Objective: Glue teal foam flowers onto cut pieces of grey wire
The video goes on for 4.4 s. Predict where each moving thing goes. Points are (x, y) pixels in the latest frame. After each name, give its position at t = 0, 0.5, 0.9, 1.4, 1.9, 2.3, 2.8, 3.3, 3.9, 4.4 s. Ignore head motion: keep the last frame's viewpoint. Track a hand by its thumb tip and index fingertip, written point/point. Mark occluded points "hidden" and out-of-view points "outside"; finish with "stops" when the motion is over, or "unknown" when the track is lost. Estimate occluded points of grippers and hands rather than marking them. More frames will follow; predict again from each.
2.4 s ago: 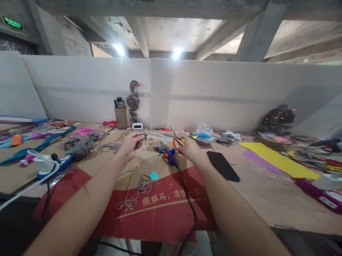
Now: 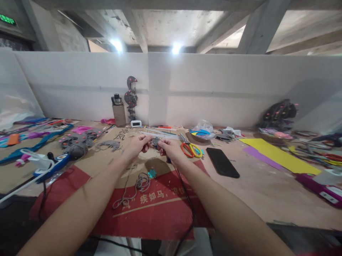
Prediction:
teal foam flower with grey backing: (155, 142) (156, 143) (156, 142) (157, 144) (150, 137) (150, 139) (147, 138) hidden hidden (148, 153)
length of grey wire: (139, 186) (139, 186) (139, 186) (139, 186) (139, 186) (139, 186) (141, 185) (141, 179) (141, 165) (143, 147)
left hand: (153, 136)/(152, 141) (156, 145)/(154, 147) (156, 144)/(152, 146) (155, 138)/(156, 143) (151, 138)/(148, 138) (152, 140)/(149, 140) (149, 139)/(146, 139) (146, 145)/(144, 145) (155, 154)/(152, 156) (135, 153)/(135, 156)
right hand: (157, 142)/(159, 146) (158, 143)/(159, 146) (157, 141)/(158, 145) (161, 142)/(157, 142) (160, 144)/(157, 144) (151, 180)/(148, 175) (155, 169)/(152, 168) (148, 165)/(148, 165) (173, 129)/(177, 132) (207, 115)/(209, 124)

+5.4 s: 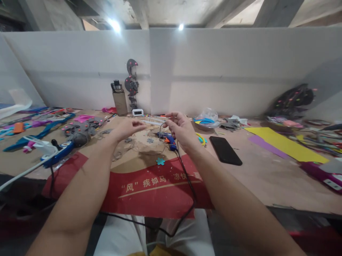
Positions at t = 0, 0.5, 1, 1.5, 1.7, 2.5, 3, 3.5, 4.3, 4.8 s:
teal foam flower: (160, 161) (160, 161) (160, 161) (159, 158) (167, 149) (179, 150) (185, 151) stops
length of grey wire: (147, 139) (152, 143) (122, 133) (120, 142) (121, 143) (121, 144) (119, 146) (120, 146) (126, 146) (130, 153)
left hand: (147, 130)/(147, 130) (165, 142)/(164, 143) (81, 99)/(85, 97) (116, 111)/(115, 112) (120, 114)/(119, 114) (123, 115)/(122, 117) (119, 113)/(117, 114) (124, 115)/(123, 116) (134, 122)/(133, 124) (135, 154)/(147, 146)
right hand: (168, 119)/(168, 116) (156, 129)/(157, 127) (157, 137)/(157, 132) (162, 162)/(159, 159) (167, 146)/(162, 146) (158, 139)/(159, 138) (141, 160)/(135, 150) (146, 166)/(136, 162) (124, 225)/(116, 187) (152, 149)/(148, 148)

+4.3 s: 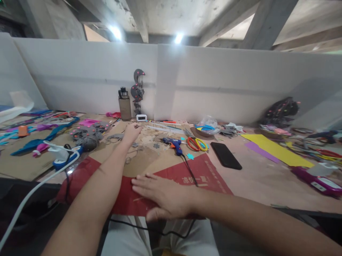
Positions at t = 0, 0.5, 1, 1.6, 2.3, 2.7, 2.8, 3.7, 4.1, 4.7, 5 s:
teal foam flower with grey backing: (157, 146) (157, 146) (157, 146) (155, 146) (162, 133) (164, 132) (164, 132) (163, 151) stops
length of grey wire: (134, 150) (138, 157) stops
left hand: (143, 127)/(142, 129) (145, 158)/(156, 151) (150, 133)/(148, 136) (152, 129)/(152, 130) (162, 134)/(159, 133) (163, 131)/(162, 131) (164, 132)/(162, 132) (162, 151)/(163, 149) (163, 129)/(164, 131) (166, 133)/(165, 133) (163, 133)/(164, 134)
right hand: (146, 224)/(133, 189) (162, 153)/(157, 153) (160, 149)/(158, 149) (160, 146)/(157, 148) (163, 136)/(160, 134) (164, 133)/(164, 135) (163, 132)/(163, 134) (166, 131)/(167, 134) (164, 131)/(166, 133) stops

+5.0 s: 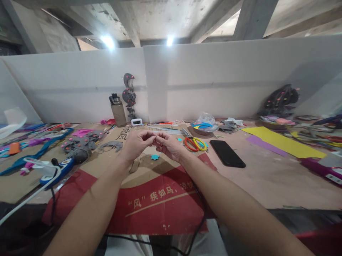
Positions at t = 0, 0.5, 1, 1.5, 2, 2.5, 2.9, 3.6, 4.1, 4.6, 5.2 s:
teal foam flower with grey backing: (155, 157) (155, 157) (155, 157) (155, 157) (155, 157) (155, 157) (155, 157) (156, 155) (156, 139) (125, 122) (116, 121)
left hand: (155, 138)/(157, 139) (154, 132)/(155, 136) (155, 138)/(155, 140) (155, 134)/(154, 138) (157, 138)/(156, 142) (152, 139)/(153, 141) (153, 138)/(154, 143) (154, 157)/(154, 154) (158, 141)/(155, 140) (126, 122)/(124, 121) (117, 119)/(116, 120)
right hand: (156, 137)/(155, 138) (155, 136)/(154, 135) (156, 138)/(155, 137) (154, 137)/(155, 136) (156, 137)/(158, 138) (167, 133)/(162, 149) (154, 140)/(156, 141) (159, 139)/(160, 143) (159, 137)/(160, 141) (148, 148)/(147, 151) (136, 158)/(130, 158)

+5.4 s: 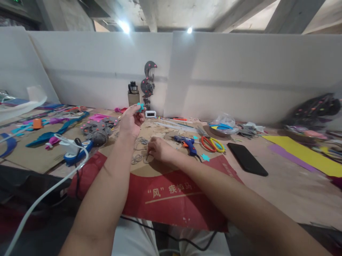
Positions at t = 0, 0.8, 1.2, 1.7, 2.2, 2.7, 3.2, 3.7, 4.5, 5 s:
teal foam flower with grey backing: (141, 107) (127, 105) (131, 105) (162, 130) (161, 128) (165, 130) (164, 127) (152, 124) (179, 126) (173, 125)
length of grey wire: (142, 151) (141, 151) (146, 148) (158, 140) (153, 142) (157, 145) (159, 140) (166, 145) (166, 156) (162, 160)
left hand: (141, 105)/(139, 106) (125, 99)/(125, 103) (129, 101)/(129, 105) (163, 131)/(160, 130) (162, 126)/(160, 126) (167, 129)/(165, 128) (166, 126)/(162, 127) (153, 125)/(152, 125) (179, 125)/(176, 125) (173, 123)/(170, 123)
right hand: (153, 152)/(148, 153) (146, 140)/(146, 140) (158, 130)/(159, 131) (176, 127)/(177, 125) (178, 137)/(179, 139) (165, 138)/(164, 139) (177, 125)/(181, 129) (210, 111)/(214, 116) (183, 122)/(183, 124) (173, 131)/(172, 132)

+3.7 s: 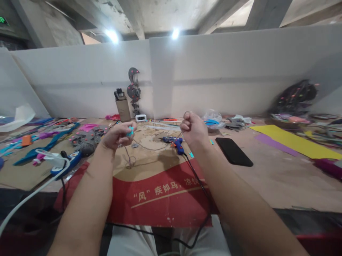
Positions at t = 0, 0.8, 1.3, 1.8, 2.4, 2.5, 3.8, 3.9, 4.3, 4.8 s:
teal foam flower with grey backing: (131, 131) (160, 129) (155, 128) (164, 135) (156, 131) (155, 130) (155, 129) (158, 130) (153, 127) (158, 171)
length of grey wire: (150, 149) (151, 160) (148, 164) (155, 163) (152, 165) (151, 165) (146, 163) (145, 163) (141, 163) (141, 164)
left hand: (133, 131)/(133, 131) (159, 128)/(157, 128) (155, 127)/(152, 127) (163, 134)/(161, 134) (157, 129)/(153, 131) (155, 128)/(151, 130) (153, 127)/(153, 127) (157, 129)/(157, 129) (151, 125)/(150, 126) (155, 171)/(164, 171)
right hand: (187, 112)/(191, 116) (163, 125)/(164, 127) (156, 135)/(156, 136) (166, 127)/(167, 130) (158, 133)/(160, 135) (157, 133)/(159, 135) (164, 127)/(164, 130) (163, 127)/(163, 130) (153, 132)/(154, 139) (140, 137)/(139, 137)

